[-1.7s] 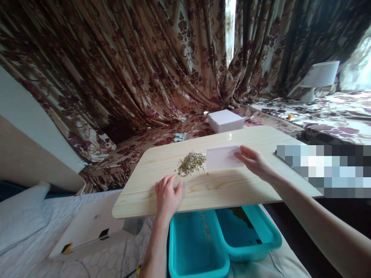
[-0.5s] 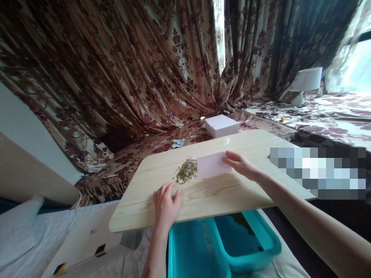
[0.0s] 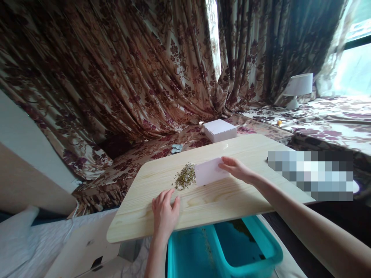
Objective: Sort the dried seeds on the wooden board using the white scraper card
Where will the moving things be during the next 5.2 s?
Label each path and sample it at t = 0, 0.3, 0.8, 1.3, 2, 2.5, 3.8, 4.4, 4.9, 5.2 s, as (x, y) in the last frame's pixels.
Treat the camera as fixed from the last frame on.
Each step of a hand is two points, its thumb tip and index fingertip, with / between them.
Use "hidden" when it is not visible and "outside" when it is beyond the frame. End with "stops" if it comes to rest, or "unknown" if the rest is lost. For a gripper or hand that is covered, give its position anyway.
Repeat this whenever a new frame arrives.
white scraper card: (212, 171) (213, 177) (226, 196) (222, 170) (216, 173) (213, 176) (214, 176) (213, 178) (207, 189) (203, 210)
right hand: (217, 164)/(219, 166) (218, 168)/(218, 169) (231, 180)/(231, 184) (231, 165)/(230, 166) (225, 170)/(228, 173) (223, 174)/(225, 176) (223, 173)/(224, 174) (221, 174)/(223, 176) (215, 185)/(218, 187) (213, 204)/(216, 209)

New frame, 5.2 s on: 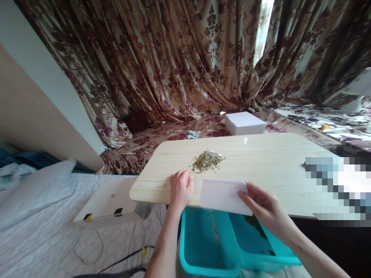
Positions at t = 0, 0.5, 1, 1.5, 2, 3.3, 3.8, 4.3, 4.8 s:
white scraper card: (225, 196) (237, 158) (237, 159) (240, 156) (239, 157) (238, 161) (239, 161) (240, 162) (235, 161)
right hand: (239, 193)/(239, 198) (247, 154)/(247, 156) (246, 155)/(246, 156) (248, 152)/(249, 153) (247, 153)/(248, 155) (247, 155)/(249, 158) (248, 155)/(250, 159) (251, 156)/(251, 160) (244, 155)/(244, 159)

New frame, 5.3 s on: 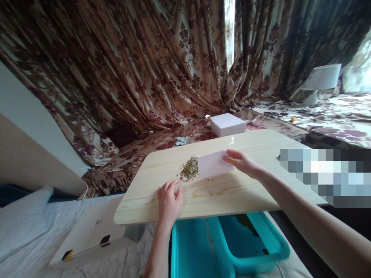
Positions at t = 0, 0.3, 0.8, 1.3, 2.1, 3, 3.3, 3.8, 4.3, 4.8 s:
white scraper card: (216, 164) (217, 166) (210, 168) (223, 183) (222, 164) (226, 160) (224, 160) (222, 162) (218, 163) (217, 164)
right hand: (220, 157)/(220, 158) (222, 159)/(221, 159) (215, 162)/(214, 160) (229, 171)/(228, 172) (228, 157)/(227, 159) (231, 153)/(229, 151) (230, 155)/(228, 154) (227, 156)/(226, 156) (223, 157)/(222, 156) (222, 157)/(222, 157)

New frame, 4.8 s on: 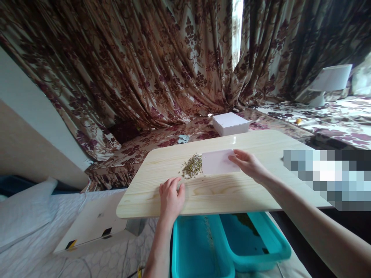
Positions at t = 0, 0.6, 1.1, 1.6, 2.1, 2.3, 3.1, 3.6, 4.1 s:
white scraper card: (220, 162) (211, 164) (187, 173) (189, 184) (212, 196) (224, 203) (224, 160) (226, 163) (223, 167)
left hand: (181, 184)/(182, 178) (177, 180)/(181, 176) (149, 182)/(162, 175) (152, 181)/(164, 176) (160, 179)/(166, 177) (165, 179)/(169, 178) (189, 187)/(189, 182) stops
right hand: (226, 155)/(226, 156) (219, 158)/(218, 159) (194, 166)/(194, 164) (197, 173)/(195, 172) (218, 181)/(215, 181) (231, 187)/(228, 188) (232, 156)/(230, 155) (234, 161)/(235, 160) (232, 165)/(232, 162)

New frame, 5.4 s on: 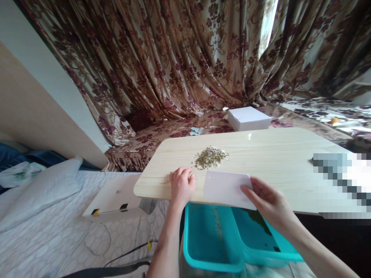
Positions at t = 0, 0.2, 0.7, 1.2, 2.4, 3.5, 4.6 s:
white scraper card: (228, 189) (225, 191) (235, 161) (241, 157) (239, 156) (238, 154) (235, 153)
right hand: (241, 185)/(240, 183) (236, 187)/(235, 186) (244, 159)/(245, 158) (248, 157)/(247, 154) (247, 154)/(246, 152) (247, 151)/(246, 149) (244, 148)/(242, 147)

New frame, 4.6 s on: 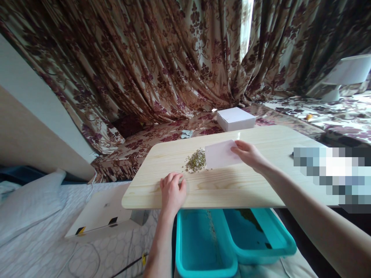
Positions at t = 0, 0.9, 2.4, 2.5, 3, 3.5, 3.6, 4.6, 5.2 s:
white scraper card: (223, 154) (225, 154) (216, 157) (216, 156) (214, 157) (210, 159) (210, 159) (217, 157) (217, 158)
right hand: (230, 148)/(228, 148) (233, 148)/(233, 148) (223, 150)/(224, 151) (223, 149)/(223, 150) (219, 147)/(220, 151) (216, 148)/(216, 150) (215, 148)/(215, 150) (221, 146)/(221, 148) (222, 146)/(222, 148)

